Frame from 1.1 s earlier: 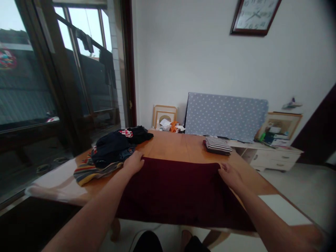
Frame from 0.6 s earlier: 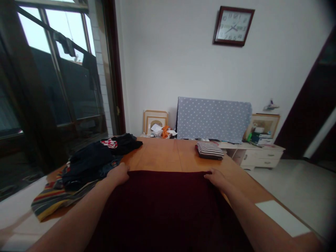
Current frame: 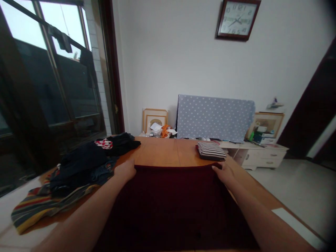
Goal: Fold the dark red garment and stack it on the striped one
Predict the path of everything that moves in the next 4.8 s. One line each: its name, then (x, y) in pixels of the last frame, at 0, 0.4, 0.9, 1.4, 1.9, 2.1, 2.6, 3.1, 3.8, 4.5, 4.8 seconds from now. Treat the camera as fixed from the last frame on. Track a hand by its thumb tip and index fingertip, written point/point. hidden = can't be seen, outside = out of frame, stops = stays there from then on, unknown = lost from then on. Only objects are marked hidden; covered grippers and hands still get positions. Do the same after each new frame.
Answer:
dark red garment: (176, 206) (175, 206) (172, 204) (172, 204) (173, 210) (174, 212) (172, 217) (172, 212) (172, 212) (170, 203) (168, 203)
left hand: (133, 169)/(134, 167) (144, 174)/(141, 168) (136, 179)/(133, 172) (127, 218)/(131, 204) (142, 239)/(151, 228) (141, 230)/(150, 222) (143, 241)/(144, 243) (135, 213)/(137, 209) (135, 200)/(130, 202) (145, 177)/(141, 169) (146, 177)/(140, 168)
right hand: (213, 167)/(215, 165) (207, 175)/(208, 170) (224, 179)/(221, 178) (228, 221)/(223, 209) (211, 243)/(201, 228) (212, 237)/(204, 226) (215, 249)/(208, 241) (205, 230)/(202, 212) (215, 215)/(220, 204) (208, 174)/(211, 170) (203, 173)/(211, 169)

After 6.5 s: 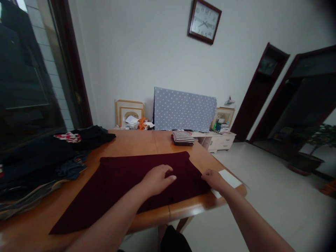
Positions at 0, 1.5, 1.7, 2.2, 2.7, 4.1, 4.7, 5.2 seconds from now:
dark red garment: (144, 182) (131, 185) (124, 188) (110, 195) (120, 191) (157, 171) stops
left hand: (174, 177)/(173, 171) (136, 187)/(139, 176) (112, 196)/(117, 182) (75, 210)/(83, 199) (85, 194)/(80, 194) unknown
right hand: (203, 177)/(206, 179) (150, 148)/(150, 148) (135, 150)/(135, 150) (106, 162)/(106, 162) unknown

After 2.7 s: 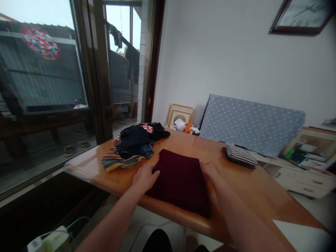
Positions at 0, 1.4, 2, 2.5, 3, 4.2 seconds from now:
dark red garment: (178, 181) (217, 180) (215, 181) (214, 180) (210, 177) (215, 176)

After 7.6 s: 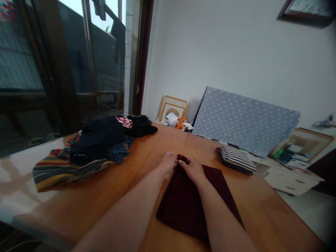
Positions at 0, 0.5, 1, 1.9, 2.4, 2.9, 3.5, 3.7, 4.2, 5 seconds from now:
left hand: (177, 158)/(175, 154) (176, 154)/(177, 156) (183, 159)/(183, 160) (178, 158)/(178, 159) (178, 164)/(180, 165) (177, 165)/(180, 162) (178, 161)/(181, 159) (180, 168)/(183, 161) (190, 175)/(188, 165) (190, 176)/(188, 165)
right hand: (183, 162)/(186, 164) (191, 158)/(189, 161) (191, 159)/(192, 163) (188, 162)/(188, 165) (189, 161)/(186, 164) (186, 165)/(184, 163) (183, 164)/(181, 158) (188, 165)/(185, 159) (192, 160)/(191, 156) (214, 190)/(217, 182)

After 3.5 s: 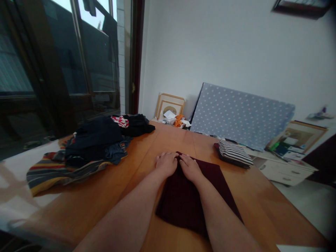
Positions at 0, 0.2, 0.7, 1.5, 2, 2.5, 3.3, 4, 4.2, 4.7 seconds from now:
dark red garment: (191, 194) (191, 194) (191, 194) (191, 194) (191, 194) (191, 194) (200, 192) (202, 195) (202, 194) (202, 197)
left hand: (176, 159)/(179, 156) (178, 165)/(181, 158) (188, 172)/(186, 162) (188, 173)/(186, 162) (176, 169)/(174, 162) (172, 209)/(159, 208) (165, 211)/(164, 198) (202, 238)/(206, 223) (201, 226)/(203, 218) (206, 227)/(203, 227)
right hand: (181, 161)/(179, 156) (186, 162)/(183, 156) (190, 157)/(189, 153) (212, 186)/(215, 177) (220, 196)/(221, 187) (242, 228)/(237, 215) (242, 231)/(236, 218) (233, 243)/(225, 227) (230, 247)/(226, 226) (241, 238)/(231, 233)

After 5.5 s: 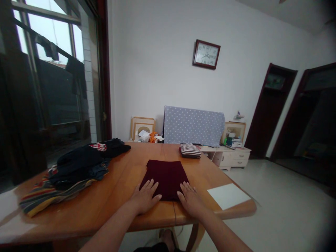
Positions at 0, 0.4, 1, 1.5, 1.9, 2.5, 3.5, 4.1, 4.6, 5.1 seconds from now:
left hand: (161, 196)/(158, 184) (164, 173)/(163, 171) (166, 174)/(163, 170) (164, 173)/(160, 167) (164, 172)/(160, 167) (164, 172)/(161, 167) (161, 171)/(157, 166) (158, 174)/(155, 167) (155, 171)/(154, 166) (158, 179)/(158, 176)
right hand: (179, 194)/(180, 185) (177, 171)/(177, 169) (173, 177)/(177, 171) (172, 173)/(177, 170) (170, 171)/(175, 166) (171, 170)/(177, 165) unknown

